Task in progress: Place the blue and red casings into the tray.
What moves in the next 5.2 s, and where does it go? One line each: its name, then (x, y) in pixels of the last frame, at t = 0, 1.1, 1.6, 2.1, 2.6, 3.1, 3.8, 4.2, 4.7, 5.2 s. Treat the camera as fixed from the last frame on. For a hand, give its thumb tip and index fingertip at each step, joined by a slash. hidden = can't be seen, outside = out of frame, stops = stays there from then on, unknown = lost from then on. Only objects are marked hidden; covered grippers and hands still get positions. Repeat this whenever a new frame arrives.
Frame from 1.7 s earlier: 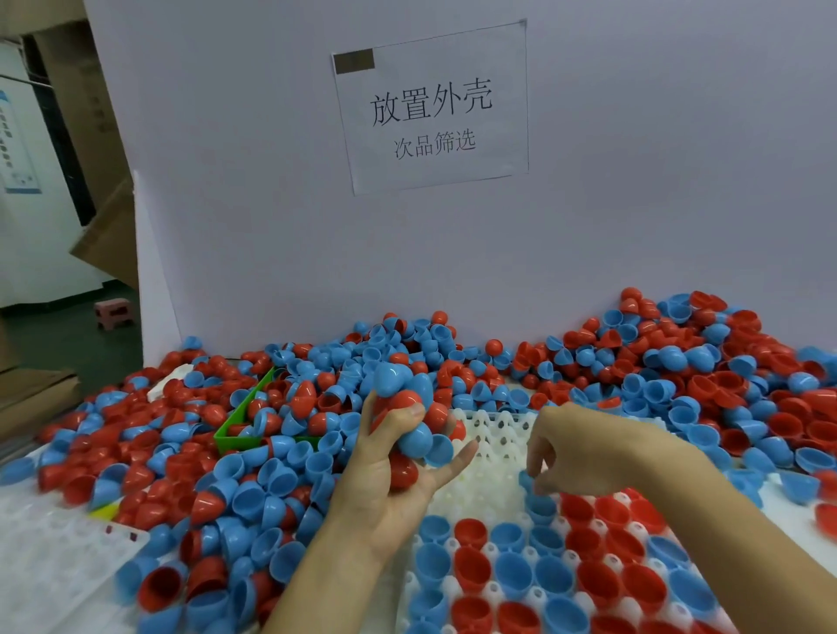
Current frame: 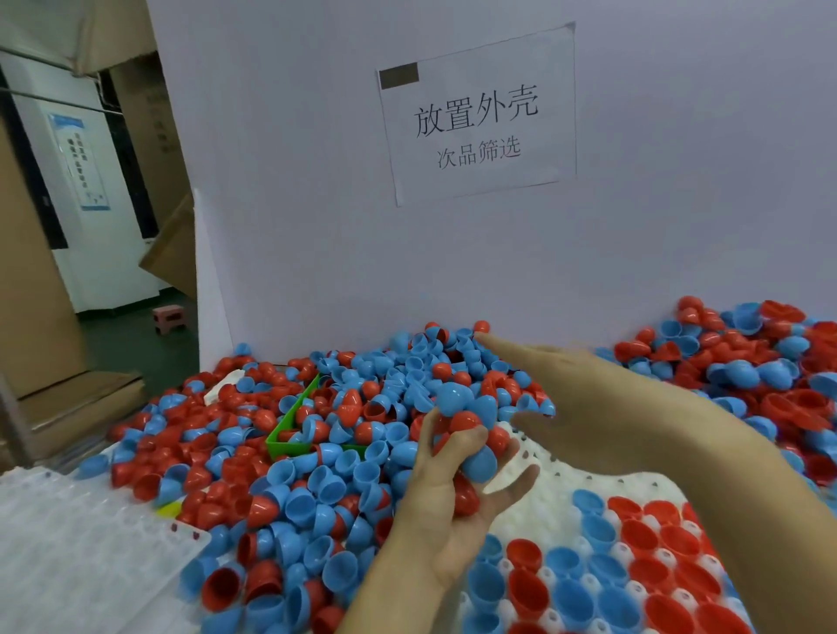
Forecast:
blue casing: hidden (525, 404) (729, 204) hidden hidden hidden hidden hidden hidden hidden
blue casing: (454, 399) (463, 398) (459, 396) (469, 401) (491, 397) (520, 428) (524, 442) (563, 518) (561, 527) (561, 525)
blue casing: hidden hidden hidden hidden (505, 384) (502, 404) (541, 460) (561, 488) (557, 496) (552, 504)
blue casing: (479, 463) (480, 466) (479, 464) (487, 472) (492, 475) (479, 465) (484, 470) (478, 466) stops
left hand: (498, 434)/(481, 396) (512, 447)/(485, 402) (509, 447)/(484, 403) (514, 449)/(491, 403) (522, 455)/(496, 400) (504, 443)/(477, 393) (508, 452)/(488, 401) stops
right hand: (505, 400)/(472, 310) (527, 391)/(504, 388) (691, 208)/(728, 181) (502, 389)/(488, 364) (503, 380)/(490, 360) (502, 433)/(482, 405) (527, 431)/(527, 432) (562, 505)/(560, 498) (546, 514)/(544, 493) (564, 505)/(550, 481)

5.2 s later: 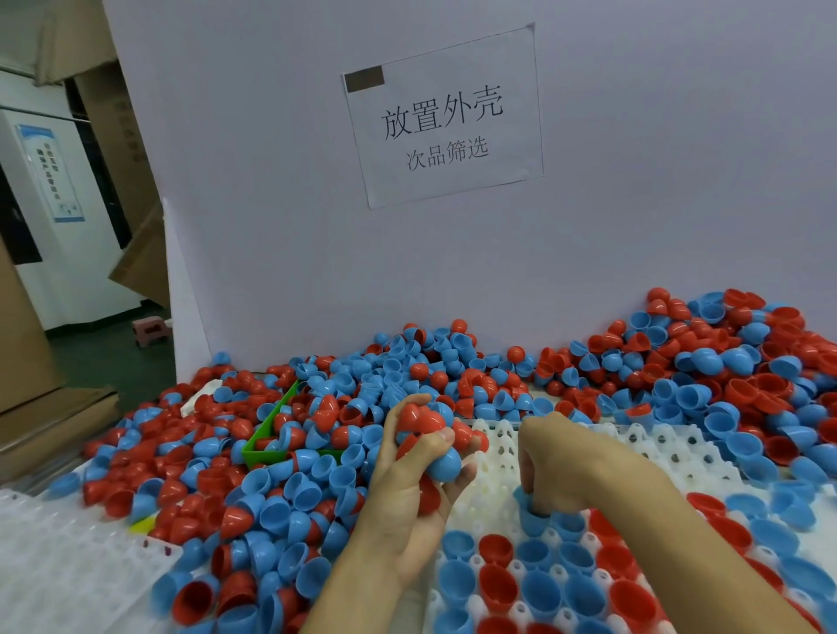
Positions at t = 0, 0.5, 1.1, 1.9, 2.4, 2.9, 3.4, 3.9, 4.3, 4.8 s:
handful of red and blue casings: (430, 447) (430, 448) (430, 446) (433, 448) (432, 448) (434, 448) (420, 444) (423, 447) (430, 446) (450, 459)
blue casing: (534, 522) (534, 522) (534, 522) (534, 522) (534, 522) (529, 517) (485, 418) (716, 127) hidden hidden
blue casing: (524, 498) (520, 494) (526, 493) (526, 493) (526, 493) (519, 491) (475, 386) (757, 90) hidden hidden
blue casing: (445, 465) (445, 466) (444, 465) (442, 464) (442, 465) (443, 464) (430, 459) (440, 463) (448, 466) (455, 484)
left hand: (469, 449)/(446, 397) (469, 447)/(448, 396) (466, 451)/(447, 398) (467, 447)/(449, 396) (462, 443)/(445, 397) (468, 446)/(449, 396) (450, 438)/(430, 392) (461, 440)/(439, 398) (465, 445)/(446, 397) (484, 456)/(468, 402)
right hand: (536, 498)/(523, 476) (537, 491)/(532, 481) (518, 460)/(513, 450) (486, 412)/(482, 415) (543, 478)/(522, 472) (524, 504)/(520, 490) (479, 410)/(463, 394) (633, 125)/(632, 133) (481, 378)/(455, 346) (456, 422)/(441, 412)

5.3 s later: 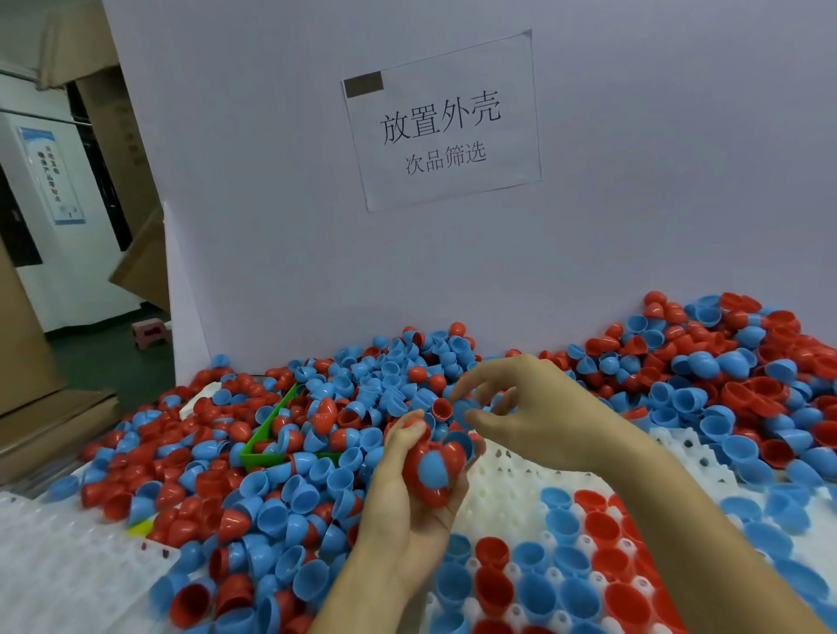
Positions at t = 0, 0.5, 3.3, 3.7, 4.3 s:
blue casing: (433, 471) (519, 600) (519, 600) hidden hidden
blue casing: hidden (445, 426) hidden hidden (435, 410)
left hand: (444, 423)/(444, 407) (436, 431)/(426, 415) unknown
right hand: (458, 405)/(443, 396) (459, 384)/(447, 378) unknown

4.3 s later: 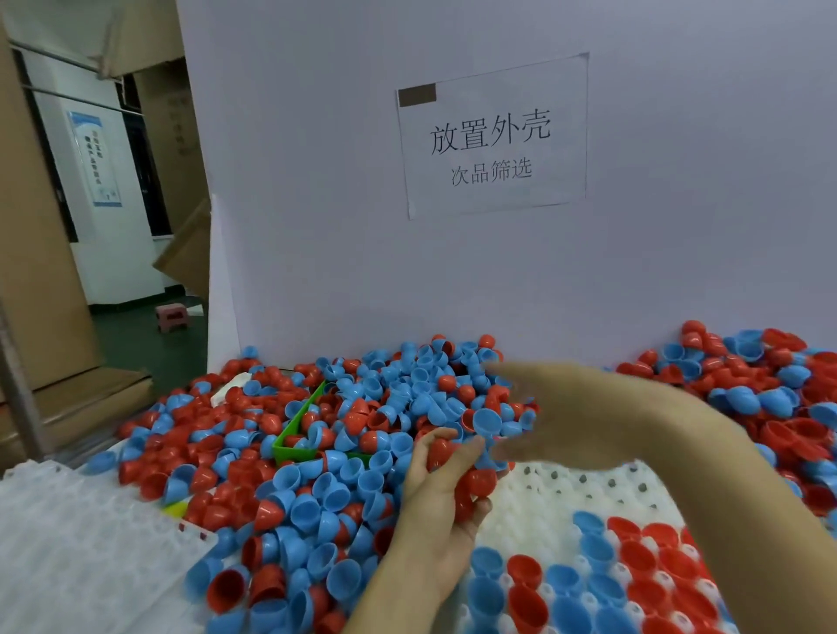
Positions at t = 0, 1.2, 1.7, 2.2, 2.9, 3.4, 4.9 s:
handful of red and blue casings: (468, 463) (464, 474) (451, 469) (454, 467) (458, 470) (467, 473) (453, 469)
blue casing: (487, 424) (532, 437) (560, 544) stops
blue casing: hidden (524, 418) (540, 472) (553, 516) (561, 520) stops
red casing: hidden hidden hidden hidden (490, 443) (493, 450) (527, 537)
red casing: hidden hidden hidden hidden hidden (486, 423) (519, 511)
right hand: (478, 436)/(470, 344) (526, 419)/(520, 426) (565, 523)/(549, 512) (565, 512)/(558, 512) (482, 446)/(469, 419) (495, 435)/(482, 403) (526, 507)/(500, 485)

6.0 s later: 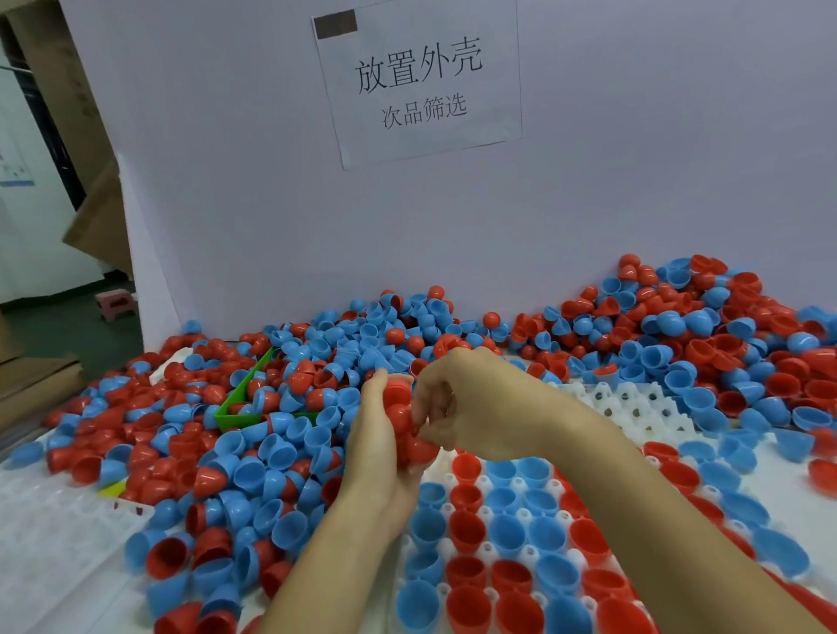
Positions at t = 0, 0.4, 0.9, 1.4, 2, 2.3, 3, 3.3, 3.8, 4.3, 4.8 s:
handful of red and blue casings: (405, 421) (402, 432) (396, 405) (405, 414) (400, 409) (390, 410) (377, 411) (376, 411) (380, 411) (399, 398) (387, 403)
red casing: (421, 450) (417, 460) (438, 393) (445, 402) (450, 426) (452, 404) (430, 461) stops
red casing: hidden hidden (422, 379) (421, 392) (441, 406) hidden hidden hidden (430, 443) stops
left hand: (393, 367)/(428, 389) (396, 378)/(429, 389) (402, 376)/(411, 378) (419, 387)/(411, 377) (416, 393)/(405, 375) (405, 394)/(395, 375) (382, 395)/(372, 373) (381, 394)/(370, 374) (382, 395)/(377, 374) (413, 386)/(407, 364) (397, 373)/(384, 367)
right hand: (423, 431)/(414, 424) (411, 445)/(400, 437) (435, 383)/(423, 390) (455, 381)/(416, 391) (444, 415)/(434, 405) (460, 391)/(440, 369) (445, 432)/(407, 409) (445, 441)/(430, 446) (449, 444)/(444, 453) (424, 408)/(415, 379) (420, 405)/(401, 375)

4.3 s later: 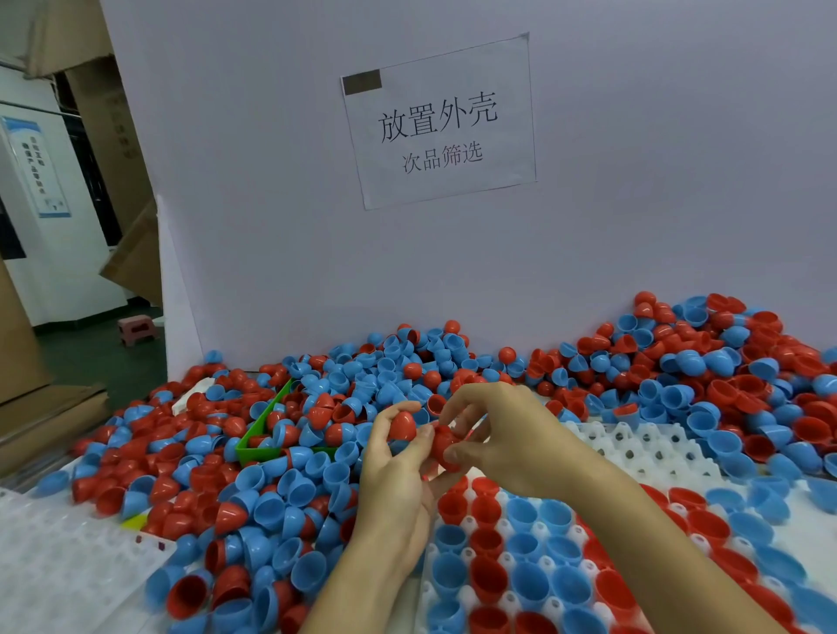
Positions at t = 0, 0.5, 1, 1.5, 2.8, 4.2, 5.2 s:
handful of red and blue casings: (418, 437) (406, 441) (398, 435) (404, 424) (405, 422) (444, 434) (453, 427)
red casing: (447, 447) (438, 445) (451, 443) (451, 416) (744, 160) hidden hidden
red casing: hidden hidden hidden hidden hidden (492, 465) (715, 461)
red casing: hidden hidden hidden hidden hidden (464, 432) (697, 444)
left hand: (432, 425)/(426, 402) (417, 411)/(404, 404) (424, 415)/(406, 407) (453, 431)/(418, 401) (443, 426)/(416, 406) (506, 454)/(481, 411) (478, 445)/(453, 395)
right hand: (443, 448)/(435, 418) (440, 445)/(422, 414) (442, 442)/(429, 405) (448, 428)/(430, 390) (707, 203)/(677, 208) (477, 446)/(453, 443) (701, 449)/(697, 458)

